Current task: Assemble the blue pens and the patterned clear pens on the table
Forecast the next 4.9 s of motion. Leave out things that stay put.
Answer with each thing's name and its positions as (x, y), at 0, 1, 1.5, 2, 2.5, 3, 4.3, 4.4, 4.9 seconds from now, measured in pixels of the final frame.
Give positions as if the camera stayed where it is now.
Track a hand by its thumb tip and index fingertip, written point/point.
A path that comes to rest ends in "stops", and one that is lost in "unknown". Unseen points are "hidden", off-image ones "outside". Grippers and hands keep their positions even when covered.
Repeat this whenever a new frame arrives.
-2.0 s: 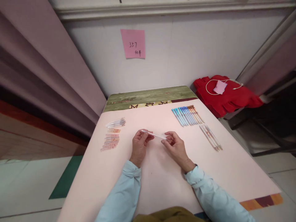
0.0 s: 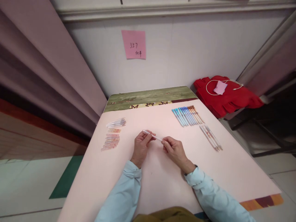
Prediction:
patterned clear pen: (154, 137) (154, 136) (197, 135) (206, 136) (206, 141) stops
pile of clear pen parts: (113, 134) (113, 134) (113, 134) (113, 134) (113, 134) (113, 134) (112, 140) (115, 142) (116, 144)
left hand: (152, 134)/(151, 134) (156, 135)/(154, 134) (156, 135)/(154, 132) (156, 136)/(154, 133) (152, 136)/(151, 134) (113, 146)/(112, 145) (110, 157)/(114, 141) (112, 157)/(118, 141) (107, 145)/(111, 136)
right hand: (163, 141)/(162, 145) (160, 143)/(160, 144) (206, 142)/(206, 143) (211, 143)/(213, 145) (245, 143)/(242, 146) (179, 142)/(181, 143) (120, 137)/(117, 129) (122, 139)/(120, 132) (128, 141)/(124, 132)

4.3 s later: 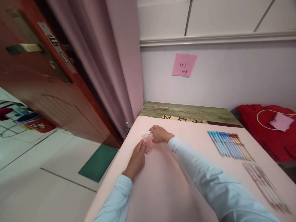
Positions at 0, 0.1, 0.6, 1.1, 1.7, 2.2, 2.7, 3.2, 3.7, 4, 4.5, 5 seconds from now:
clear pen front barrel: hidden hidden hidden hidden (161, 139) (182, 142) (194, 161) (208, 162) (209, 163) (206, 168) (204, 164) (208, 161)
thin white pen refill: hidden hidden hidden hidden hidden (159, 134) (169, 125) (196, 142) (204, 149) (205, 159) (202, 157) (203, 154)
pink patterned pen rear barrel: hidden hidden hidden hidden hidden hidden hidden (157, 160) (157, 160) (157, 160) (152, 160) (177, 159)
pile of clear pen parts: (148, 141) (150, 144) (152, 147) (152, 145) (154, 146) (159, 145) stops
left hand: (142, 156)/(148, 142) (144, 157)/(152, 144) (143, 144)/(147, 137) (144, 132)/(146, 127) (152, 133)/(155, 131) (156, 129)/(155, 131) (172, 125)/(171, 128) (199, 138)/(193, 140) (209, 149)/(204, 153) (209, 161)/(205, 154) (149, 160)/(150, 158) (175, 160)/(172, 154)
right hand: (153, 140)/(151, 132) (154, 143)/(153, 136) (161, 148)/(158, 137) (165, 145)/(160, 141) (166, 143)/(164, 143) (181, 143)/(182, 144) (197, 164)/(192, 159) (212, 165)/(207, 163) (214, 168)/(206, 163) (211, 171)/(202, 165) (208, 170)/(202, 165) (211, 167)/(206, 160)

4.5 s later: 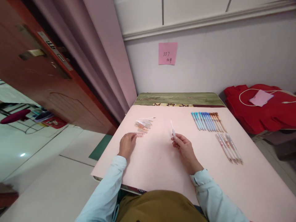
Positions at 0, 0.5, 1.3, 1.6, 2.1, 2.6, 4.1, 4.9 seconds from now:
pink patterned pen rear barrel: (137, 136) (151, 130) (161, 121) (160, 120) (161, 120) (165, 122) stops
left hand: (135, 136)/(137, 135) (152, 133)/(151, 128) (160, 119)/(162, 121) (158, 118)/(160, 120) (159, 119)/(161, 120) (167, 124)/(167, 122) (168, 124)/(168, 126) (169, 125)/(169, 126)
right hand: (176, 137)/(174, 135) (178, 135)/(178, 132) (181, 133)/(180, 132) (181, 133)/(180, 133) (181, 133)/(180, 134) (179, 133)/(180, 132) (177, 134)/(179, 134) (180, 133)/(177, 139)

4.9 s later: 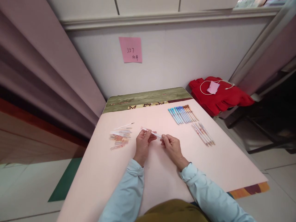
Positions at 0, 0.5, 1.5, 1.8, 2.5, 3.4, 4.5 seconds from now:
clear pen front barrel: (159, 136) (159, 136) (158, 137) (158, 136) (159, 138) (199, 138) (201, 143)
pink patterned pen rear barrel: (148, 130) (148, 130) (149, 130) (149, 131) (148, 131) (193, 130) (194, 132)
left hand: (151, 131)/(151, 132) (151, 131)/(151, 132) (152, 131)/(153, 132) (152, 131)/(153, 132) (153, 132)/(153, 133) (156, 132)/(154, 132) (111, 151)/(111, 150)
right hand: (163, 136)/(161, 143) (161, 137)/(162, 141) (161, 138)/(161, 141) (160, 139)/(160, 140) (158, 139)/(159, 138) (203, 142)/(204, 144) (148, 141)/(149, 143)

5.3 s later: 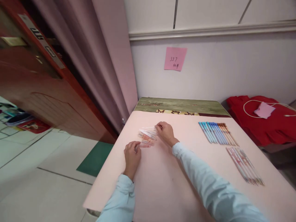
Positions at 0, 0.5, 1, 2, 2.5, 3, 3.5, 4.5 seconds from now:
clear pen front barrel: hidden (155, 134) (176, 136) (191, 136) (192, 141) (196, 143) (193, 149) (195, 148)
thin white pen refill: (150, 128) (150, 128) (153, 126) (175, 129) (177, 132) (182, 134) (185, 142) (193, 140)
pink patterned pen rear barrel: (144, 146) (144, 146) hidden hidden hidden hidden hidden (151, 148)
left hand: (138, 147)/(141, 144) (139, 147)/(141, 145) (152, 126)/(154, 127) (172, 128)/(175, 132) (171, 130)/(178, 136) (176, 133)/(183, 138) (183, 138)/(190, 143) (149, 150)/(149, 149)
right hand: (157, 127)/(157, 128) (157, 135)/(156, 135) (179, 137)/(178, 137) (199, 136)/(195, 136) (198, 141)/(194, 140) (204, 144)/(200, 143) (196, 152)/(191, 150) (196, 153)/(192, 150)

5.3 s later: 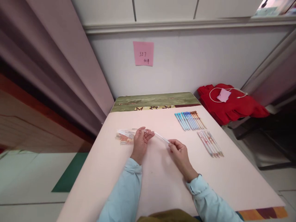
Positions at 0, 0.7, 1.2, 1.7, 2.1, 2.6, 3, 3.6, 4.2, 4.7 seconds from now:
pink patterned pen rear barrel: (146, 131) (150, 133) (152, 132) stops
left hand: (144, 129)/(144, 129) (150, 131)/(147, 127) (154, 133)/(151, 132) (157, 134)/(157, 135) stops

